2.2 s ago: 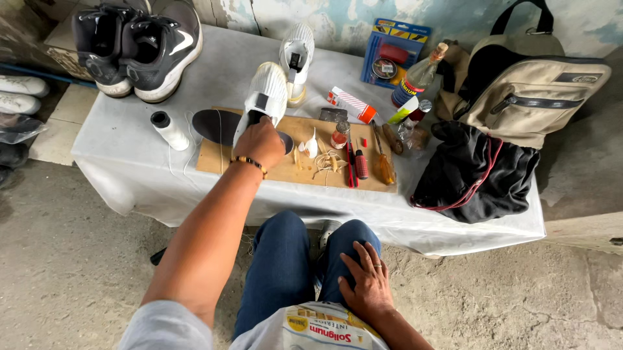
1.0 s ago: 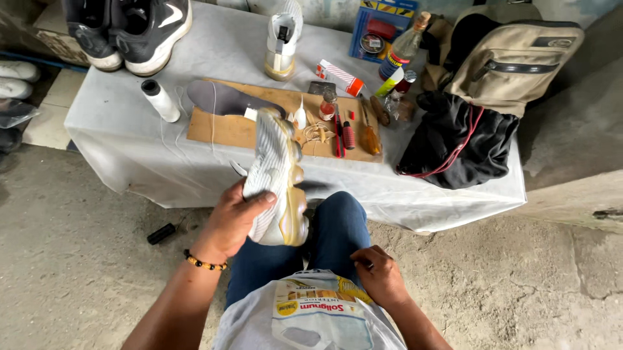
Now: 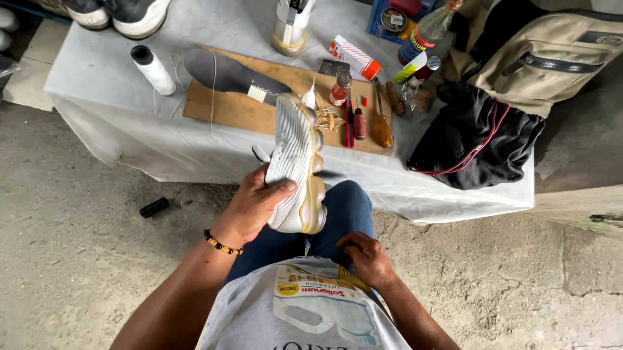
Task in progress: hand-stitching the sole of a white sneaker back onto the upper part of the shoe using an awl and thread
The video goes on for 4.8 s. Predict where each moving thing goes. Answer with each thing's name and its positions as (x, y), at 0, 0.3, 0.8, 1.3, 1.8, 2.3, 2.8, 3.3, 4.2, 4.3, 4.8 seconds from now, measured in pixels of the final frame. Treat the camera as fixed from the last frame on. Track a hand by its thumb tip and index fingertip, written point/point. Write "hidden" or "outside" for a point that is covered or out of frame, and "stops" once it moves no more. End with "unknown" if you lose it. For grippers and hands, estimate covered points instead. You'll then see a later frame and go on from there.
white knit sneaker with yellowed sole: (296, 165) (305, 193) (312, 222) (308, 221) (308, 200) (307, 229) (309, 228) (309, 228) stops
awl with red and black handle: (359, 122) (359, 122) (359, 122) (360, 121) (378, 143) (353, 231) (346, 238) stops
left hand: (294, 186)/(296, 173) (311, 210)/(307, 202) (317, 233)/(315, 228) (310, 242)/(309, 236) (306, 230)/(309, 222) (310, 243)/(310, 237) stops
right hand: (350, 249)/(338, 249) (361, 233)/(348, 228) (359, 184)/(357, 177) (355, 129)/(363, 117) (378, 148)/(372, 144) (357, 234)/(346, 224) (339, 238)/(331, 227) (339, 238)/(330, 227) (340, 241)/(327, 229) (341, 239)/(328, 228) (335, 241)/(326, 229)

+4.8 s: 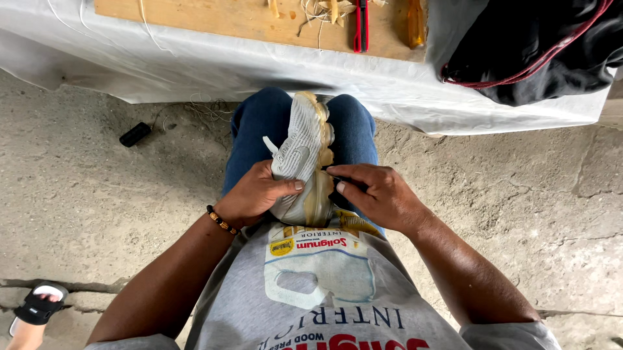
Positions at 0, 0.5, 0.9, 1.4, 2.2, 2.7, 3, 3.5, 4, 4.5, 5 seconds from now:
white knit sneaker with yellowed sole: (304, 159) (304, 159) (306, 158) (311, 158) (310, 156) (312, 158) (313, 160) (307, 165) (306, 165) (309, 165) (310, 171)
awl with red and black handle: (349, 181) (346, 176) (346, 173) (349, 169) (346, 165) (342, 166) (344, 162) (355, 159) (351, 159) (354, 159) (361, 172)
length of white thread: (145, 23) (145, 23) (145, 23) (145, 23) (145, 23) (145, 23) (145, 23) (145, 23) outside outside hidden
left hand: (308, 183)/(311, 177) (309, 184)/(311, 176) (309, 181)/(312, 173) (313, 178)/(315, 170) (313, 179)/(316, 169) (311, 181)/(315, 169) (317, 176)/(319, 165) (173, 57)/(178, 57) (157, 16)/(162, 25) outside outside
right hand: (340, 184)/(328, 167) (342, 173)/(327, 160) (343, 175)/(328, 161) (342, 166)/(329, 160) (334, 166)/(327, 163) (331, 169)/(329, 166) (333, 170)/(330, 165) (337, 163)/(334, 153) (336, 163)/(332, 156) (340, 162)/(335, 156) (348, 150)/(345, 141)

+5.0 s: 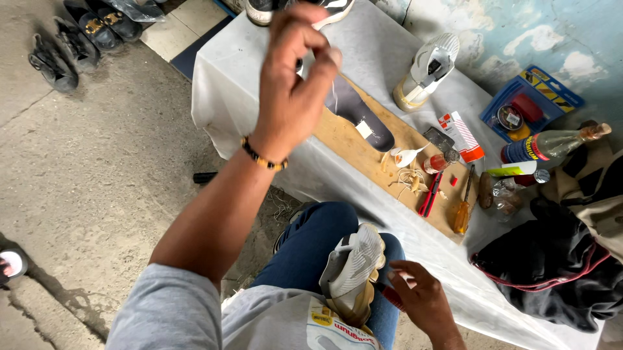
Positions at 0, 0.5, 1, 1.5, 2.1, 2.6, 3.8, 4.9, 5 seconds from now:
white knit sneaker with yellowed sole: (354, 272) (354, 272) (354, 272) (354, 272) (359, 272) (359, 271) (361, 271) (347, 223) (355, 222)
awl with red and black handle: (391, 295) (391, 295) (391, 295) (388, 291) (382, 290) (384, 288) (390, 288) (458, 282) (434, 280)
length of white thread: (335, 95) (390, 232) (402, 258) (351, 258) (329, 228) (331, 227) (330, 244) (388, 249) (392, 252)
left hand: (331, 54)/(325, 58) (390, 229)/(381, 232) (372, 246)/(374, 241) (334, 264)/(336, 269) (344, 279)/(356, 278) (343, 275)/(359, 276) (374, 293)/(362, 289) (345, 245)/(333, 252) (356, 241)/(341, 255)
right hand: (392, 275)/(389, 267) (375, 258)/(378, 233) (412, 276)/(411, 273) (391, 291)/(390, 289) (378, 279)/(376, 291) (376, 279)/(382, 292) (387, 287)/(388, 269) (443, 271)/(445, 270) (423, 274)/(428, 257)

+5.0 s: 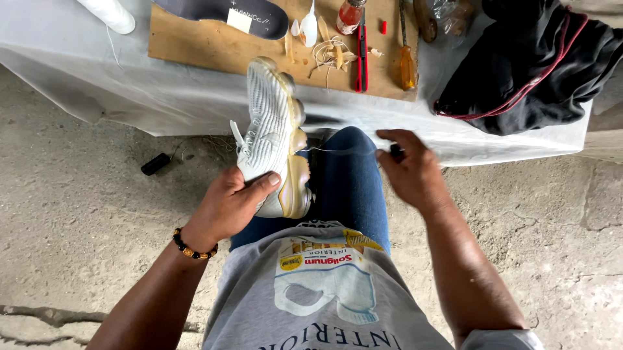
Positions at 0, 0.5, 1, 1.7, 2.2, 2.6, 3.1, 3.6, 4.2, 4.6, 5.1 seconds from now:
white knit sneaker with yellowed sole: (275, 141) (292, 140) (268, 135) (255, 136) (262, 141) (289, 154) (301, 158) (314, 175) stops
awl with red and black handle: (397, 153) (354, 166) (402, 170) (406, 146) (402, 141) (453, 131) (349, 174) (395, 170) (354, 198) (353, 197) (347, 192)
length of white thread: (336, 150) (320, 165) (336, 150) (342, 131) (355, 129) (357, 146) (369, 143) (355, 173) (378, 160) stops
left hand: (282, 163)/(279, 183) (286, 175)/(294, 175) (220, 150)/(254, 148) (241, 183)/(249, 119) (226, 147)/(246, 139) (286, 180)/(270, 202) (301, 181)/(284, 205) (309, 195)/(302, 212) (316, 202)/(318, 195) stops
right hand: (382, 153)/(381, 133) (336, 175)/(333, 176) (385, 173)/(375, 169) (385, 144)/(378, 144) (383, 129)/(378, 134) (434, 124)/(437, 127) (340, 176)/(326, 161) (379, 166)/(393, 151) (345, 199)/(336, 185) (346, 198)/(336, 186) (345, 191)/(332, 188)

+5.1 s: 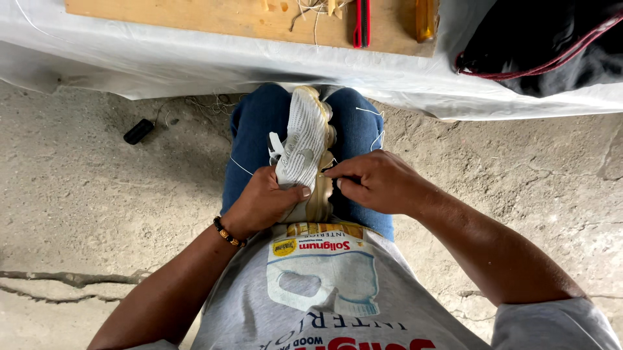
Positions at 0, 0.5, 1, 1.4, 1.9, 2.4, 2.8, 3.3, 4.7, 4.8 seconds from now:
length of white thread: (376, 139) (376, 139) (376, 139) (376, 139) (376, 139) (252, 197) (238, 170) (236, 168) (331, 176) (333, 176)
left hand: (307, 186)/(310, 177) (304, 190)/(307, 182) (303, 189)/(307, 182) (306, 186)/(308, 179) (304, 187)/(303, 175) (257, 176)/(267, 178) (271, 181)/(283, 177) (282, 180)/(306, 169) (230, 174)/(230, 167) (234, 174)/(239, 167)
right hand: (341, 176)/(326, 172) (336, 178)/(327, 175) (332, 181)/(326, 175) (328, 182)/(331, 184) (330, 181)/(326, 177) (334, 176)/(334, 169) (327, 178)/(336, 175) (323, 173)/(335, 175) (341, 174)/(333, 185) (349, 181)/(341, 185)

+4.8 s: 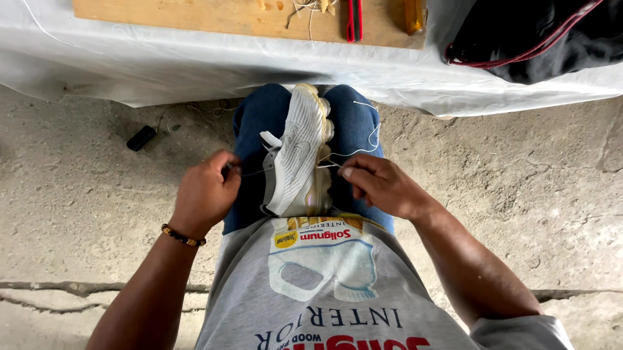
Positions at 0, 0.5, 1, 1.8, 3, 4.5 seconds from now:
awl with red and black handle: (350, 173) (348, 165) (356, 168) (418, 151) (389, 190) (387, 162)
length of white thread: (331, 160) (329, 162) (328, 167) (354, 143) (332, 175) (341, 153)
left hand: (236, 170)/(241, 164) (241, 167)/(238, 151) (274, 167)/(267, 158) (302, 175)/(291, 148) (255, 176)/(260, 180) (225, 155)/(209, 148)
right hand: (347, 171)/(340, 176) (341, 164)/(338, 152) (346, 174)/(339, 167) (395, 141)/(379, 140) (381, 164)/(374, 188) (357, 155)/(364, 152)

